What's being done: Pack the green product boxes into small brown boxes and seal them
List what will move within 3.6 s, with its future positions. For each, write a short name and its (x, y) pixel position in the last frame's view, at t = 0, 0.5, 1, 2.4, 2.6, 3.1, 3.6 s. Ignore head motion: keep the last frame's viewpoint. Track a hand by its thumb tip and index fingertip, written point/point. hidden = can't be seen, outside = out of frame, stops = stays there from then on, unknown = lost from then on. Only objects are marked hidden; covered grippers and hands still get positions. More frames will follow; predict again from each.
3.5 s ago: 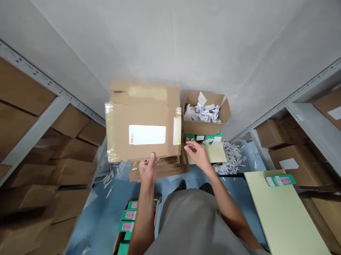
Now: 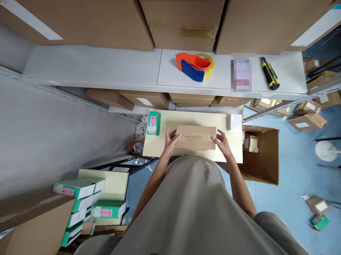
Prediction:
orange and blue tape dispenser: (194, 67) (194, 67) (194, 67) (194, 75) (194, 112) (200, 134) (196, 146)
left hand: (180, 134)/(177, 128) (180, 133)/(183, 131) (180, 129)/(181, 127) (189, 114)/(188, 108) (189, 130)/(188, 126) (193, 142)/(191, 137) (186, 137)/(186, 136)
right hand: (213, 137)/(215, 130) (215, 135)/(204, 136) (208, 129)/(203, 130) (193, 89)/(196, 78) (190, 121)/(193, 115) (196, 141)/(196, 137) (194, 154)/(195, 147)

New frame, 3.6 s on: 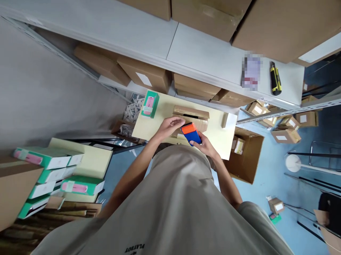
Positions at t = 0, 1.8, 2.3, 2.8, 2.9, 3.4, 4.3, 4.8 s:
small brown cardboard box: (190, 123) (190, 123) (190, 123) (188, 128) (188, 128) (188, 125) (189, 125) (194, 130)
orange and blue tape dispenser: (192, 134) (191, 118) (191, 117) (193, 119) (197, 121) (227, 127) (217, 125) (213, 78)
right hand: (190, 141)/(191, 136) (185, 119)/(197, 120) (185, 118)/(197, 120) (186, 122)/(198, 125) (190, 124)/(201, 126) (219, 128)/(230, 132) (215, 123)/(218, 128) (215, 86)/(217, 84)

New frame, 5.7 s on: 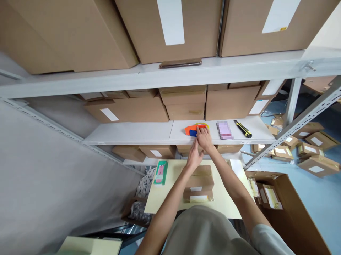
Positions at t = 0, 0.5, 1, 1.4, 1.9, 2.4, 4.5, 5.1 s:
small brown cardboard box: (199, 184) (197, 180) (197, 181) (198, 178) (196, 183) (200, 184) outside outside
left hand: (202, 151)/(197, 137) (191, 179)/(183, 177) (181, 179)/(182, 184) (182, 195)/(183, 191) (181, 175)/(181, 173) (190, 192)/(186, 186) outside outside
right hand: (198, 133)/(198, 127) (203, 176)/(213, 172) (212, 177)/(211, 174) (216, 194)/(215, 192) (214, 174)/(212, 177) unknown

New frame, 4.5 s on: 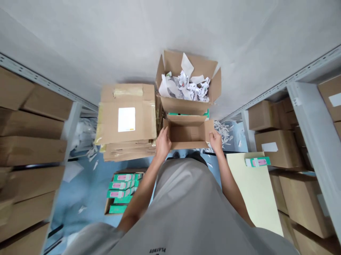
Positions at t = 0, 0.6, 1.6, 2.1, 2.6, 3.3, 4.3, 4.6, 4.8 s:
small brown cardboard box: (188, 132) (183, 129) (186, 129) (187, 130) (186, 130) (186, 130) (208, 137) (241, 161) (262, 187)
large white foam sheet: (169, 87) (169, 87) (192, 65) (229, 30) (208, 57) (189, 125) hidden hidden hidden
left hand: (166, 137)/(168, 126) (165, 132)/(169, 122) (165, 133)/(168, 122) (168, 131)/(169, 122) (172, 132)/(168, 122) (175, 136)/(169, 122) unknown

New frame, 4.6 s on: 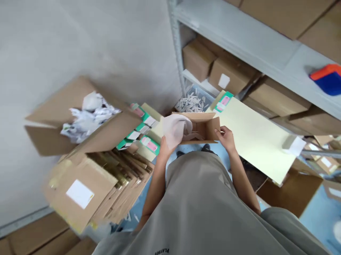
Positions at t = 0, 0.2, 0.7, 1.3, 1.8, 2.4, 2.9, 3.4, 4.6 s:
small brown cardboard box: (197, 127) (231, 128) (258, 131) (253, 129) (254, 129) (256, 131) (261, 130) (261, 130) (232, 123)
green product box: (224, 102) (224, 102) (224, 102) (224, 102) (224, 101) (245, 100) (257, 127) (250, 132) (221, 128)
right hand: (215, 129)/(217, 132) (247, 133)/(246, 137) (274, 141)/(272, 142) (256, 135)/(251, 134) (261, 136)/(258, 134) (263, 140)/(261, 135) (271, 140)/(279, 127) (260, 144)/(263, 136) (251, 129)/(251, 134)

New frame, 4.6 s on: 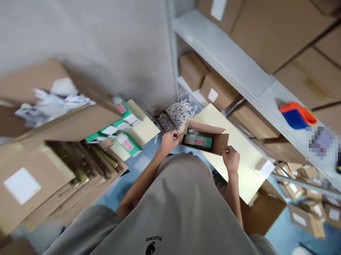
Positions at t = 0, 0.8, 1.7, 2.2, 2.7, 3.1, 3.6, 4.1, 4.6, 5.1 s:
small brown cardboard box: (205, 138) (83, 146) (83, 148) (82, 149) (80, 150) (82, 147) (81, 148) (78, 150) (90, 142) (184, 134)
green product box: (198, 140) (97, 149) (96, 150) (96, 151) (96, 150) (97, 149) (96, 149) (96, 148) (105, 142) (183, 137)
small white foam piece: hidden hidden hidden outside (91, 153) (91, 154) (91, 153) (90, 155) (97, 148) (175, 136)
small white foam piece: hidden (57, 89) (57, 89) (57, 89) (57, 89) (63, 91) outside (95, 146) (106, 139) (184, 134)
left hand: (180, 136)/(178, 138) (79, 164)/(79, 166) (72, 160)/(76, 158) (73, 161)/(78, 158) (74, 160)/(78, 157) (74, 160)/(78, 157) (74, 161)/(78, 158) (75, 161)/(78, 158) (73, 150)/(79, 148) (165, 128)/(167, 127)
right hand: (223, 147)/(223, 152) (122, 132)/(127, 135) (54, 120)/(60, 115) outside/(18, 124) (45, 136)/(50, 138) (63, 91)/(68, 87) outside/(34, 104) (108, 136)/(113, 128) (139, 134)/(142, 140) (204, 144)/(202, 148)

